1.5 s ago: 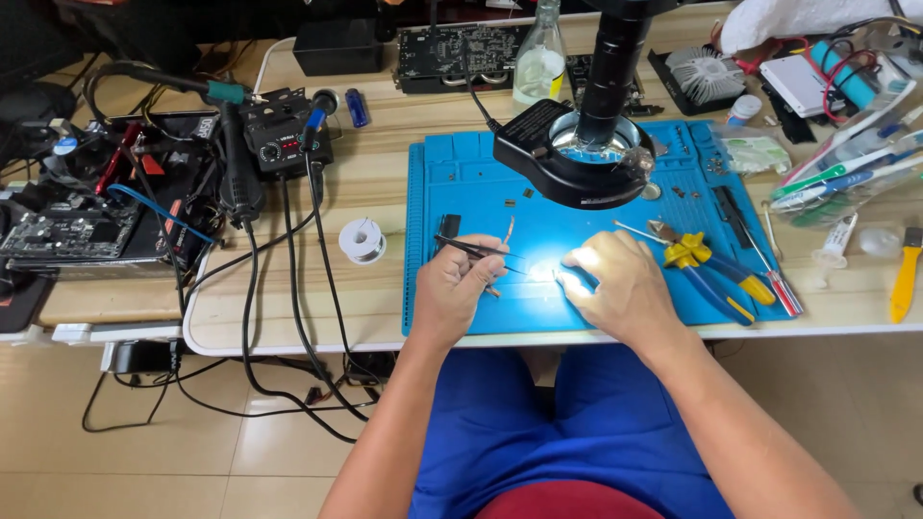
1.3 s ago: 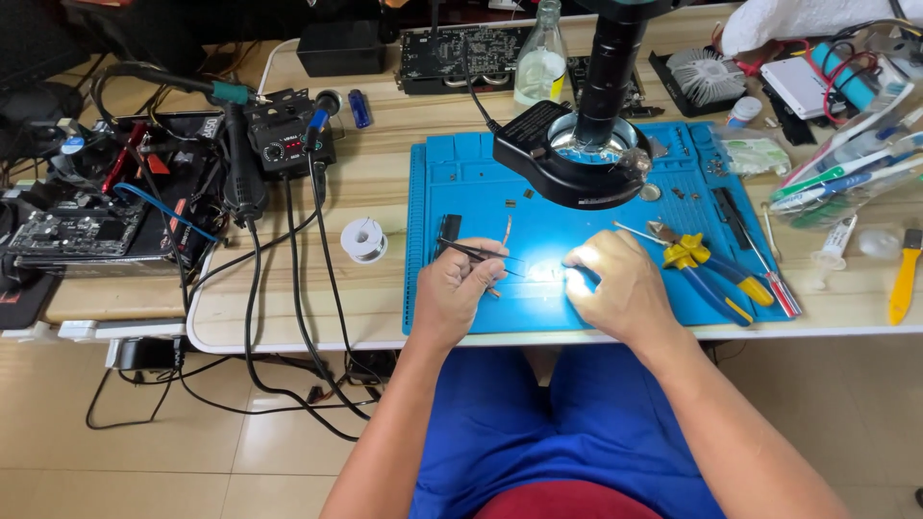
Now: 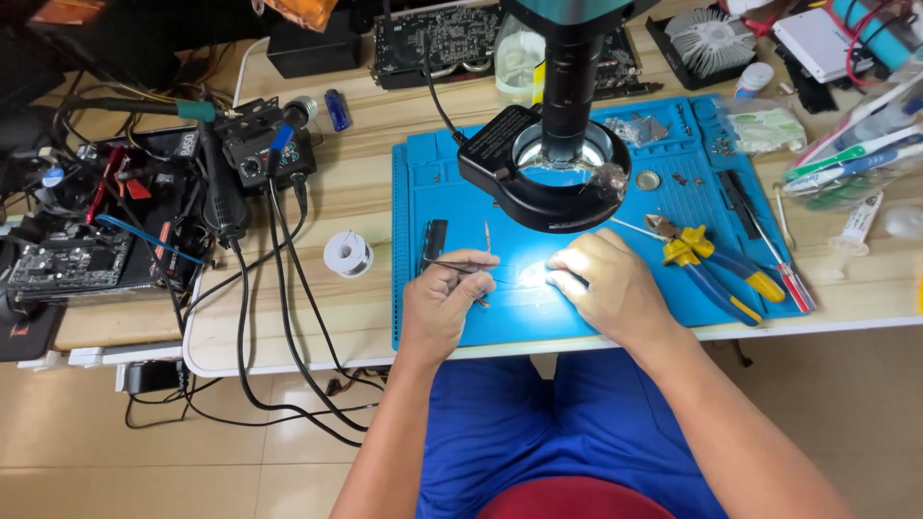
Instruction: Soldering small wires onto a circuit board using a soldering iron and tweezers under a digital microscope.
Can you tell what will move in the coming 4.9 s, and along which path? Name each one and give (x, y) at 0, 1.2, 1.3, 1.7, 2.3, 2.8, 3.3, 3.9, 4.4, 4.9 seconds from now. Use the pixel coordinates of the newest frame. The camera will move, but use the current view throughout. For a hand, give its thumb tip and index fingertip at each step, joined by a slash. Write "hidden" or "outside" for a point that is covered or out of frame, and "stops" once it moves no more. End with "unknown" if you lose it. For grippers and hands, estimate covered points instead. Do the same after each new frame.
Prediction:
black tweezers: (464, 268) (551, 299) (600, 284) (600, 296) stops
left hand: (487, 272)/(489, 259) (568, 327)/(550, 280) (538, 297)/(530, 279) (537, 292)/(528, 288) (539, 294)/(535, 288) (540, 296)/(533, 293) (545, 294)/(541, 287) stops
right hand: (551, 274)/(553, 267) (561, 279)/(564, 275) (571, 272)/(573, 270) (570, 297)/(570, 294) (577, 297)/(574, 298) (584, 297)/(585, 302) (582, 297)/(590, 305) (581, 294)/(586, 303) (576, 294)/(579, 297) (576, 294)/(578, 297)

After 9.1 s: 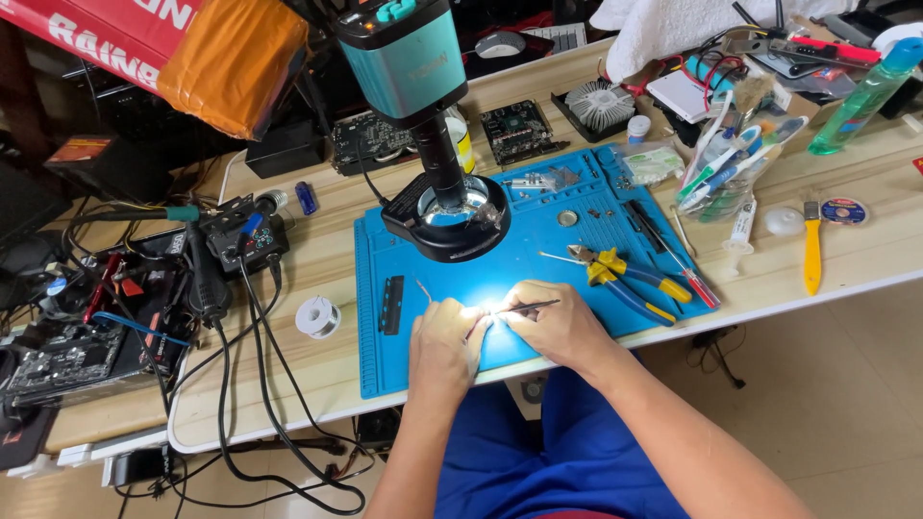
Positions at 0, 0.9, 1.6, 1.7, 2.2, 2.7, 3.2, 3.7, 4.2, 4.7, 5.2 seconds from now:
right hand: (513, 311)/(514, 317) (512, 311)/(514, 317) (512, 309)/(515, 317) (513, 311)/(515, 316) (512, 310)/(514, 316) (514, 311)/(514, 315) (513, 308)/(515, 314) (512, 312)/(511, 315) (512, 310)/(514, 316) (511, 308)/(514, 313) (521, 293)/(513, 286)

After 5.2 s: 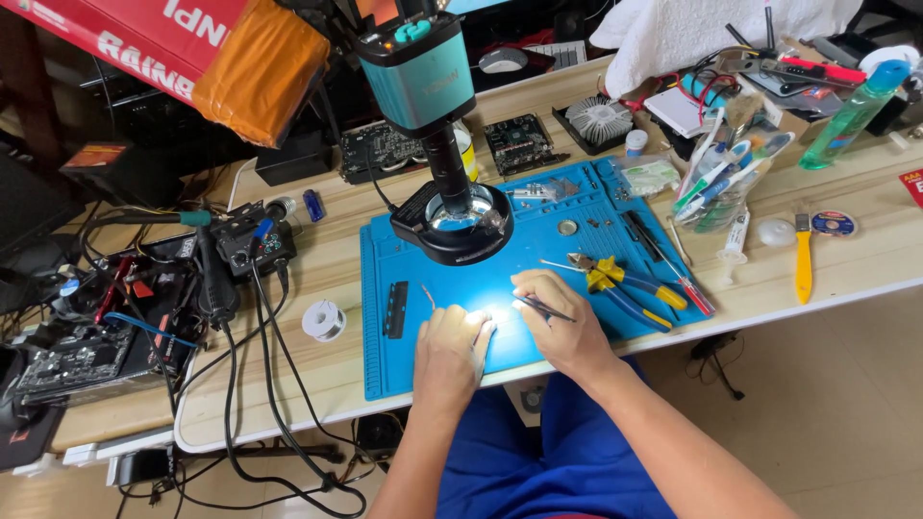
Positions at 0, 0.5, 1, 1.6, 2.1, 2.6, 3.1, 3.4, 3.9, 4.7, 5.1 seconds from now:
black tweezers: (542, 307) (528, 286) (529, 276) stops
white flux syringe: (736, 238) (736, 238) (736, 238) (736, 238) (736, 238) (736, 238) (736, 238) (755, 241) (563, 342) (540, 349) (537, 350)
left hand: (494, 324)/(485, 322) (492, 324)/(485, 324) (493, 316)/(483, 312) (483, 319)/(482, 308) (485, 317)/(484, 316) (492, 319)/(487, 314) (489, 319)/(486, 325) (484, 326)/(481, 315) (467, 314)/(468, 318) (513, 358)/(516, 330) (511, 358)/(514, 333)
right hand: (523, 299)/(515, 292) (522, 302)/(526, 260) (517, 306)/(520, 280) (519, 305)/(515, 284) (515, 310)/(516, 276) (704, 311)/(704, 297) (723, 278)/(726, 245) (735, 281)/(743, 249) (592, 369)/(573, 336) (563, 368)/(540, 341) (560, 366)/(536, 341)

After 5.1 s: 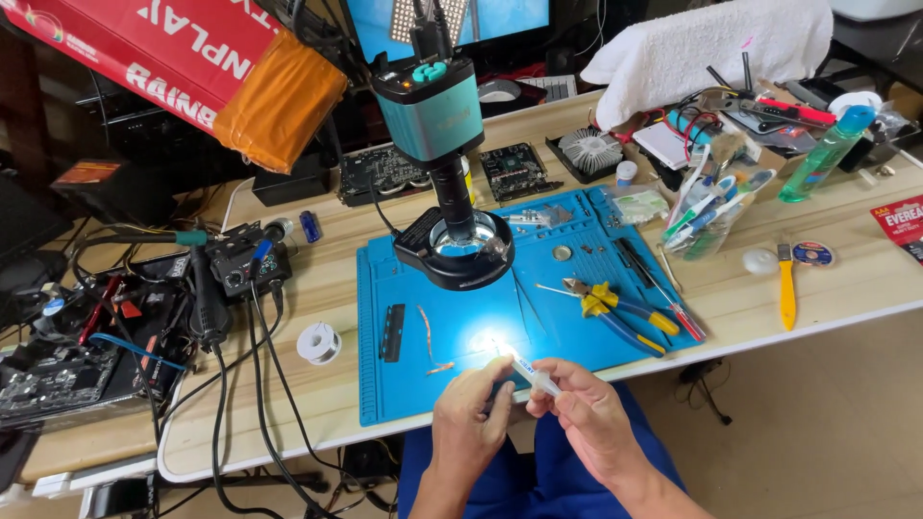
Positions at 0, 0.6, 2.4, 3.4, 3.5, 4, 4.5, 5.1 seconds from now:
white flux syringe: (534, 376) (532, 374) (735, 279) stops
blue-handled soldering iron: (261, 251) (261, 251) (261, 251) (233, 247) (214, 263) (463, 449) (612, 425) (601, 430)
white solder wire spool: (319, 343) (319, 343) (319, 343) (319, 343) (319, 343) (319, 343) (319, 343) (314, 363)
left hand: (508, 384)/(511, 359) (507, 382)/(511, 359) (440, 444)/(441, 426) (228, 250)/(215, 270) (213, 267)/(199, 261) (455, 517)/(440, 483) (407, 392)/(400, 362) (334, 356)/(336, 355)
right hand: (557, 393)/(532, 367) (556, 392)/(531, 366) (733, 342)/(742, 302) (734, 400)/(742, 368) (709, 412)/(716, 388) (487, 516)/(486, 463) (593, 419)/(596, 390) (577, 428)/(569, 400)

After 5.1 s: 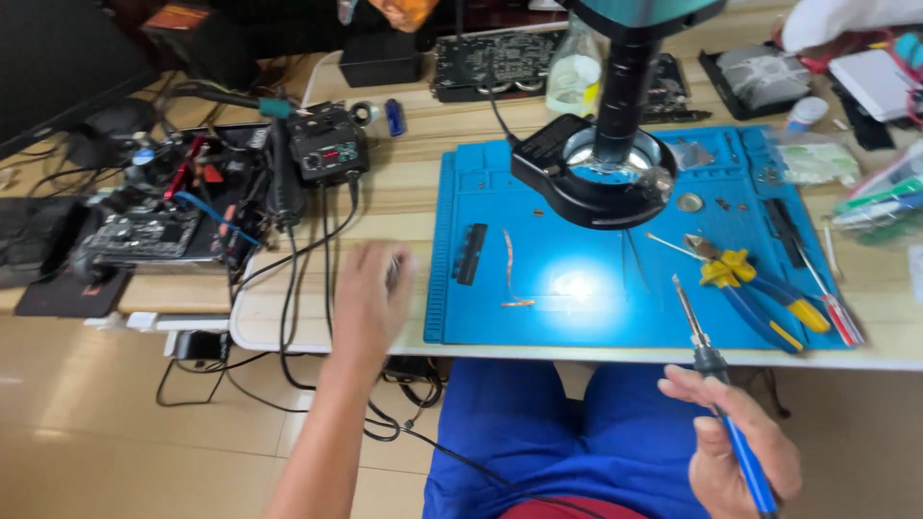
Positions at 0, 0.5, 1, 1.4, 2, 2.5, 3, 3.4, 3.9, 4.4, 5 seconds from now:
blue-handled soldering iron: (733, 430) (665, 450) (725, 345) (731, 313) (727, 315) stops
white solder wire spool: (392, 270) (578, 418) (547, 301) (549, 292) (555, 295) stops
thin copper wire strip: (509, 258) (509, 258) (509, 258) (490, 254) (483, 259) (491, 263) stops
left hand: (417, 268)/(419, 267) (621, 419)/(613, 417) (565, 289)/(544, 301) (554, 293)/(548, 285) (563, 283)/(553, 287) (564, 289)/(554, 293) (560, 289)/(547, 303) (560, 291)/(548, 300) (560, 289)/(548, 302) (561, 288)/(549, 300) (568, 289)/(556, 295)
right hand: (701, 419)/(687, 381) (622, 435)/(628, 413) (692, 348)/(697, 291) (693, 303)/(687, 292) (673, 298)/(673, 292) (670, 298)/(671, 299) (674, 310)/(663, 304) (671, 309)/(661, 305) stops

